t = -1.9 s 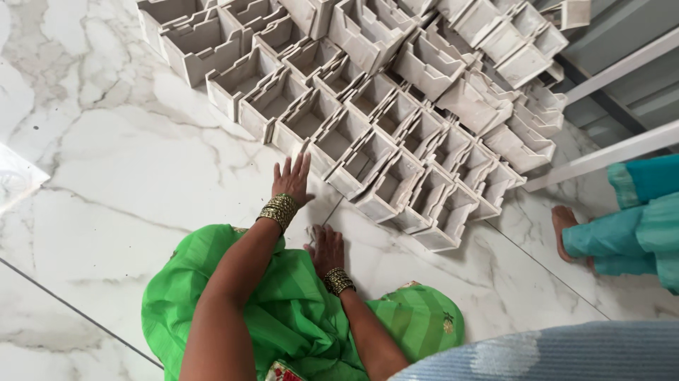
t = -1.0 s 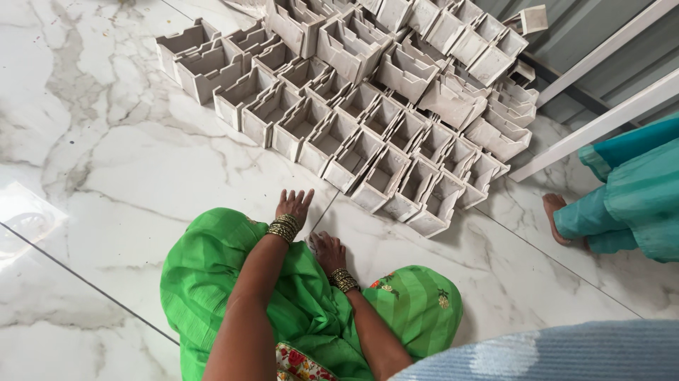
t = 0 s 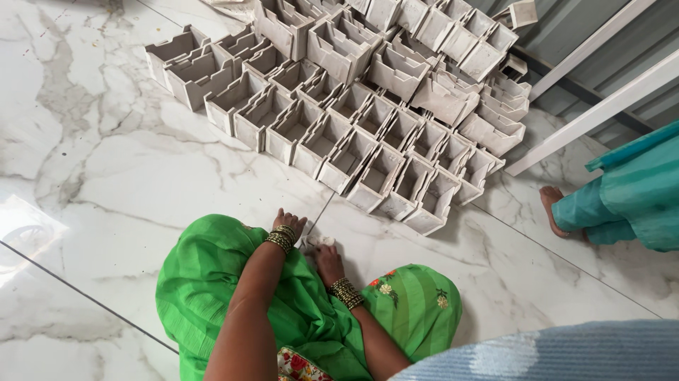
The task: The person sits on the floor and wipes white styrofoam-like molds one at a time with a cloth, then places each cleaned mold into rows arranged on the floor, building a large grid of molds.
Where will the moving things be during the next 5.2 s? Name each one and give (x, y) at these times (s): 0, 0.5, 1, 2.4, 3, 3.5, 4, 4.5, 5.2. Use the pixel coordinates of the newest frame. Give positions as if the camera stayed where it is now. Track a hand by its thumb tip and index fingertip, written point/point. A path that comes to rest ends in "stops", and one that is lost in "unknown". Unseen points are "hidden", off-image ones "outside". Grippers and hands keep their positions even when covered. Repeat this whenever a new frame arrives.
white open-top mold: (201, 76) (201, 76) (201, 76) (201, 76) (194, 85) (162, 158) (258, 193) (326, 217) (330, 211)
off-white wiping cloth: (321, 243) (355, 232) (318, 236) (286, 199) (283, 203) (287, 202) (325, 227) (351, 241) (330, 233)
left hand: (303, 223)/(309, 213) (301, 226)/(304, 221) (304, 222)/(304, 223) (202, 98)/(193, 88) (198, 99)/(196, 109) (173, 182)/(170, 187) (278, 189)/(275, 188) (327, 230)/(327, 222) (320, 210)/(318, 218)
right hand: (308, 258)/(306, 250) (343, 255)/(347, 240) (315, 265)/(309, 240) (278, 225)/(280, 194) (277, 225)/(278, 195) (282, 226)/(281, 197) (318, 244)/(320, 219) (347, 244)/(352, 237) (329, 249)/(330, 229)

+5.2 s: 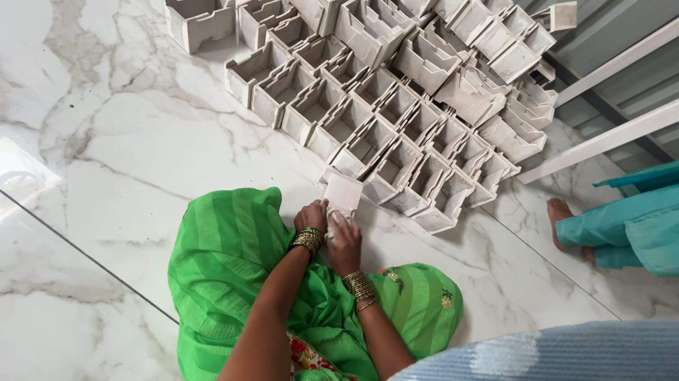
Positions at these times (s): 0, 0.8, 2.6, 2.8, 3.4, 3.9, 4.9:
white open-top mold: (341, 198) (340, 207) (337, 212) (337, 213) (338, 208) stops
off-white wiping cloth: (336, 219) (345, 217) (378, 239) stops
black smartphone: hidden hidden hidden (313, 339) (315, 331) (314, 331) (327, 312)
left hand: (328, 195)/(324, 203) (333, 202)/(323, 191) (333, 207)/(324, 194) stops

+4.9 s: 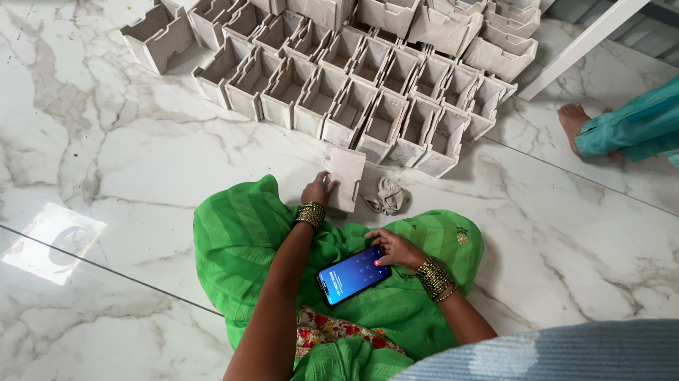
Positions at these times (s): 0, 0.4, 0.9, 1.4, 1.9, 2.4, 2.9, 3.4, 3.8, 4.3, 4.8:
white open-top mold: (344, 178) (343, 177) (343, 179) (345, 177) (346, 178) (347, 178) (346, 181) (348, 182) (333, 173) (352, 186) (355, 188)
off-white wiping cloth: (388, 197) (386, 196) (385, 181) (353, 169) (372, 210) (388, 174) (352, 153) (352, 201) (352, 187) (373, 178) (380, 170)
left hand: (342, 177)/(329, 168) (342, 176)/(329, 167) (340, 173)/(329, 168) (340, 171)/(331, 170) (345, 172)/(332, 169) (340, 167)/(333, 172) (344, 172)/(335, 178) (345, 176)/(332, 174) (310, 159)/(320, 180) (328, 158)/(333, 178) (339, 170)/(335, 179)
right hand: (376, 265)/(367, 236) (381, 206)/(385, 185) (383, 182)/(391, 161) (357, 171)/(341, 154) (380, 209)/(368, 198) (384, 184)/(383, 162) (358, 154)/(348, 137) (355, 213)/(347, 196) (363, 198)/(357, 182) (384, 183)/(380, 166) (389, 172)/(387, 161)

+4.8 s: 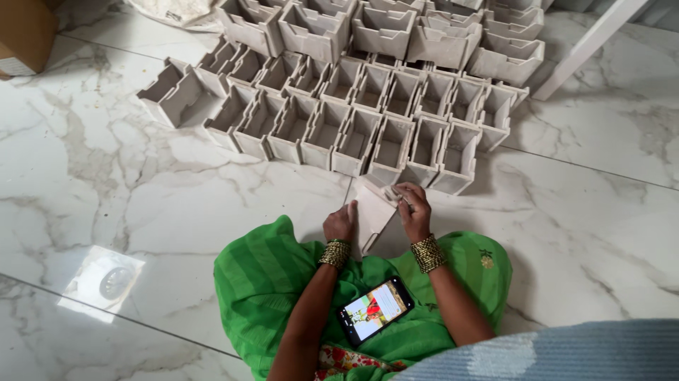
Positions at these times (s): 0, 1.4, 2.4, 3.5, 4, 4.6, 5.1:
white open-top mold: (371, 214) (178, 172) (184, 110) (201, 102) stops
off-white wiping cloth: (394, 195) (369, 228) (356, 226) (362, 228) (364, 234) (359, 224) (347, 217)
left hand: (353, 197)/(351, 206) (197, 174)/(187, 174) (200, 118)/(200, 120) (194, 92)/(190, 83) (173, 106)/(178, 108) (252, 129)/(238, 105) (379, 183)/(384, 155)
right hand: (403, 195)/(401, 184) (374, 232)/(367, 222) (363, 234)/(356, 219) (368, 238)/(360, 223) (373, 242)/(363, 227) (363, 233)/(355, 220) (350, 223)/(344, 211)

